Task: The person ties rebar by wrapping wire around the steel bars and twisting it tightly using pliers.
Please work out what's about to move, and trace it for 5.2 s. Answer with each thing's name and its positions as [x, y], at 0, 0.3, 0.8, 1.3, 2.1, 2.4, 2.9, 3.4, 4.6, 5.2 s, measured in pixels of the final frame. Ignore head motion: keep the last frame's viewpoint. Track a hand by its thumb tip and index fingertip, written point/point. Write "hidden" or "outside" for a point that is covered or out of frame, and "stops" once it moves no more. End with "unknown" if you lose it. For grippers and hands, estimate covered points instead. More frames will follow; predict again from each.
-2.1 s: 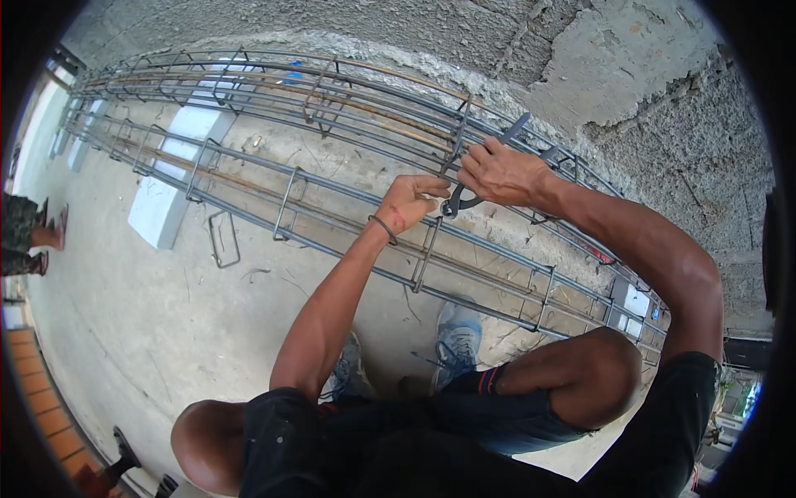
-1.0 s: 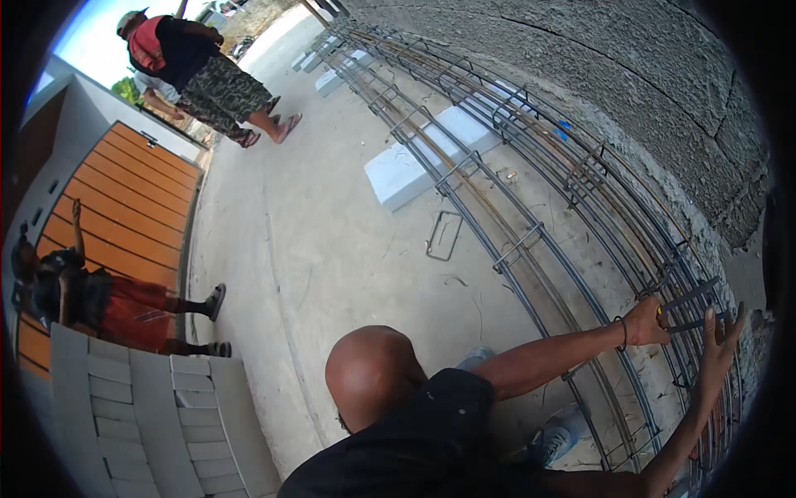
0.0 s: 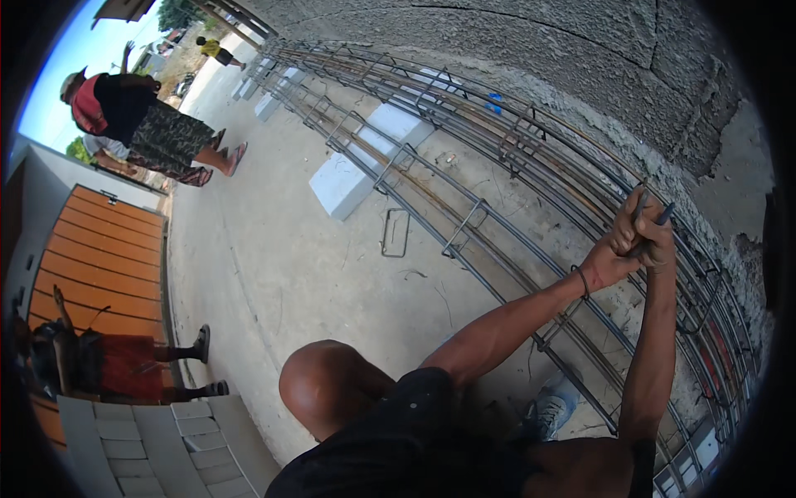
tying pliers with dark blue handles: [644, 227] [636, 202] [624, 239] [621, 184] [648, 198] [646, 241] [638, 223] [594, 190] [628, 236] [572, 199]
left hand: [635, 261]/[630, 263] [625, 264]/[617, 254] [630, 260]/[626, 257] [619, 245]/[613, 239] [623, 254]/[617, 246] [618, 268]/[605, 254] [624, 257]/[619, 258] [607, 252]/[597, 235] [613, 282]/[597, 263] [608, 245]/[593, 241]
right hand: [638, 221]/[630, 203] [615, 173]/[660, 184] [642, 214]/[620, 225] [602, 165]/[622, 179] [617, 182]/[660, 188] [656, 249]/[634, 246] [657, 262]/[623, 240] [591, 177]/[598, 189] [630, 271]/[607, 266] [584, 208]/[575, 193]

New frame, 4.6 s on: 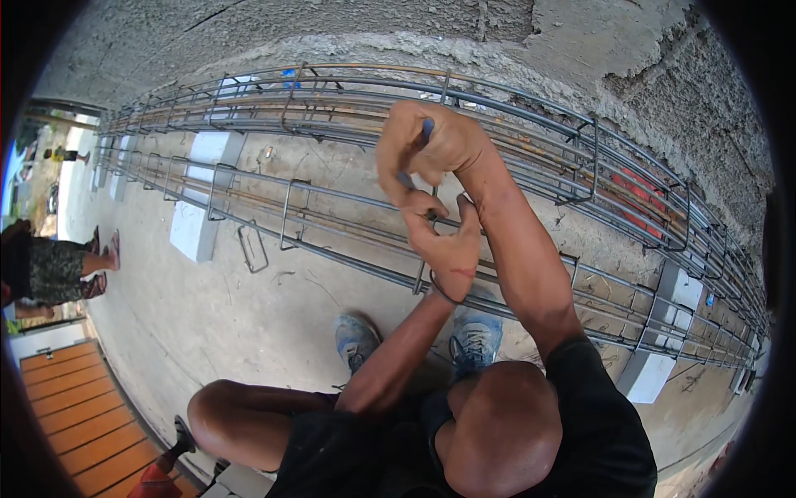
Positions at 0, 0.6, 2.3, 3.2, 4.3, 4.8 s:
tying pliers with dark blue handles: [425, 143] [366, 136] [520, 434] [497, 423] stops
folded piece of thin tie wire: hidden hidden hidden [539, 349] [471, 357] [475, 339]
left hand: [459, 193]/[428, 183] [435, 159]/[415, 163] [447, 233]/[419, 216] [438, 249]/[433, 239] [447, 358]/[445, 359] [467, 328]/[476, 331]
right hand: [420, 184]/[402, 191] [337, 147]/[343, 133] [522, 425]/[533, 434] [531, 357]/[530, 359] [488, 371]/[496, 368] [475, 353]/[481, 357]

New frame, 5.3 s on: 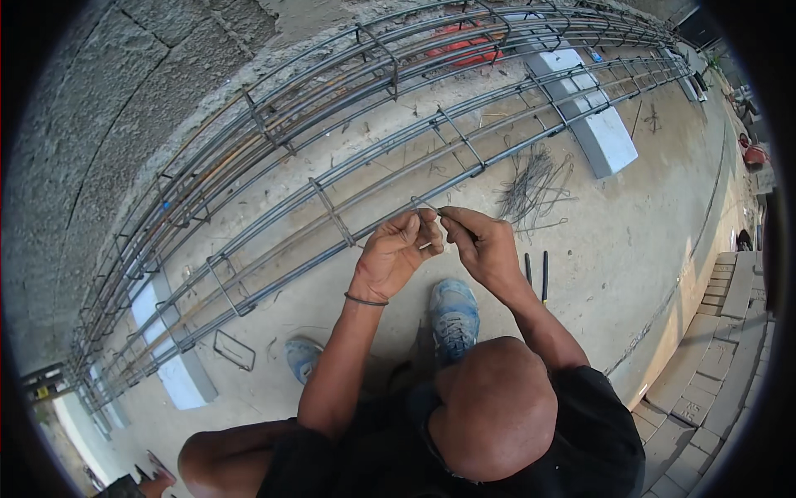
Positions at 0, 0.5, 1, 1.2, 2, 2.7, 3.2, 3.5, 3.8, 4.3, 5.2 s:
folded piece of thin tie wire: [435, 213] [424, 234] [360, 243] [363, 242] [357, 246] [365, 245] [343, 250] [351, 249] [352, 252] [355, 252] [361, 251]
left hand: [413, 218]/[431, 217] [400, 227]/[412, 235] [323, 232]/[320, 246] [328, 229]/[326, 242] [338, 231]/[336, 237] [354, 243]/[356, 248] [342, 242]/[346, 253] [341, 237]/[348, 254] [343, 244]/[344, 260] [413, 258]/[398, 241] [345, 238]/[350, 249]
right hand: [450, 225]/[446, 213] [448, 256]/[444, 253] [383, 249]/[386, 252] [384, 248]/[387, 250] [382, 261]/[385, 262] [365, 232]/[366, 238] [339, 243]/[354, 256] [361, 236]/[360, 255] [358, 245]/[358, 253] [360, 263]/[363, 261] [375, 254]/[372, 261]

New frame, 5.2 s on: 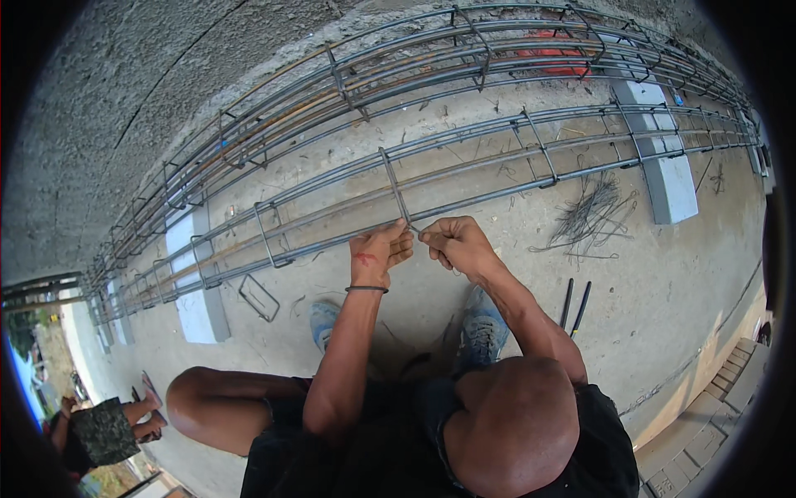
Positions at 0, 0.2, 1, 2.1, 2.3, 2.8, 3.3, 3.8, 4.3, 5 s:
tying pliers with dark blue handles: [575, 311] [575, 311] [571, 323] [549, 311] [544, 310] [462, 258] [458, 248] [451, 257] [455, 254] [470, 249]
folded piece of thin tie wire: [415, 232] [419, 231] [434, 254] [437, 250] [440, 251] [443, 245] [440, 243] [441, 244] [438, 234] hidden
left hand: [402, 215]/[404, 227] [409, 219]/[412, 225] [413, 231]/[423, 233] [415, 229]/[423, 231] [418, 230]/[424, 231] [426, 237]/[429, 232] [430, 237]/[431, 233] [431, 238]/[430, 233] [441, 207]/[459, 214] [450, 206]/[463, 215]
right hand: [428, 238]/[423, 244] [428, 233]/[425, 239] [567, 313]/[586, 301] [587, 324]/[572, 325] [551, 312]/[545, 319] [500, 287]/[494, 261] [495, 277]/[493, 254] [490, 291]/[482, 274] [510, 272]/[505, 259] [482, 282]/[485, 292]

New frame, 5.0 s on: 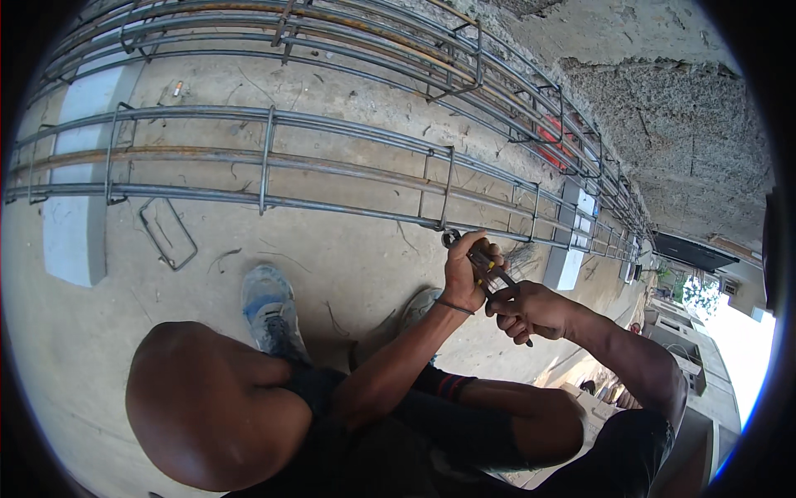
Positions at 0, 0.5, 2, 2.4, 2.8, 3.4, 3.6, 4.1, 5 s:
tying pliers with dark blue handles: [490, 274] [496, 270] [493, 273] [495, 274] [457, 291] [491, 270] [487, 288] [484, 288] [473, 291]
left hand: [480, 229]/[484, 241] [485, 224]/[486, 242] [486, 232]/[498, 234] [485, 228]/[483, 246] [471, 244]/[452, 256] [476, 225]/[486, 232] [480, 235]/[486, 244] [471, 231]/[486, 240] [474, 234]/[465, 255]
right hand: [501, 305]/[498, 312] [525, 291]/[534, 284] [517, 300]/[517, 294] [510, 303]/[525, 282] [438, 322]/[433, 330] [512, 305]/[524, 271] [494, 294]/[502, 283] [505, 285]/[500, 293] [480, 307]/[455, 331]

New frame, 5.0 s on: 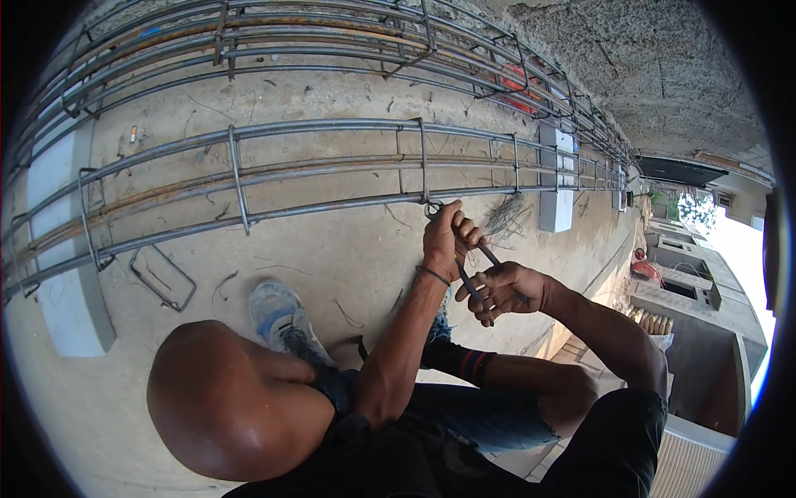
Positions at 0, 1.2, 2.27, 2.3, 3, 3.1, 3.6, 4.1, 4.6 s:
tying pliers with dark blue handles: [469, 255] [465, 252] [487, 249] [484, 248] [537, 277] [543, 280] [590, 281] stops
folded piece of thin tie wire: hidden hidden hidden hidden [465, 223] [466, 220] [449, 203] [451, 207] [445, 215]
left hand: [457, 199]/[453, 222] [459, 206]/[454, 227] [454, 207]/[465, 199] [455, 207]/[468, 200] [468, 229]/[476, 222] [463, 225]/[473, 223] [453, 186]/[449, 182] [454, 184]/[443, 176] [437, 189]/[438, 190]
right hand: [480, 270]/[461, 298] [473, 280]/[466, 301] [510, 263]/[510, 251] [510, 265]/[510, 253] [515, 289]/[505, 304] [505, 299]/[500, 310] [493, 263]/[495, 251] [459, 224]/[454, 214] [453, 236]/[450, 222]

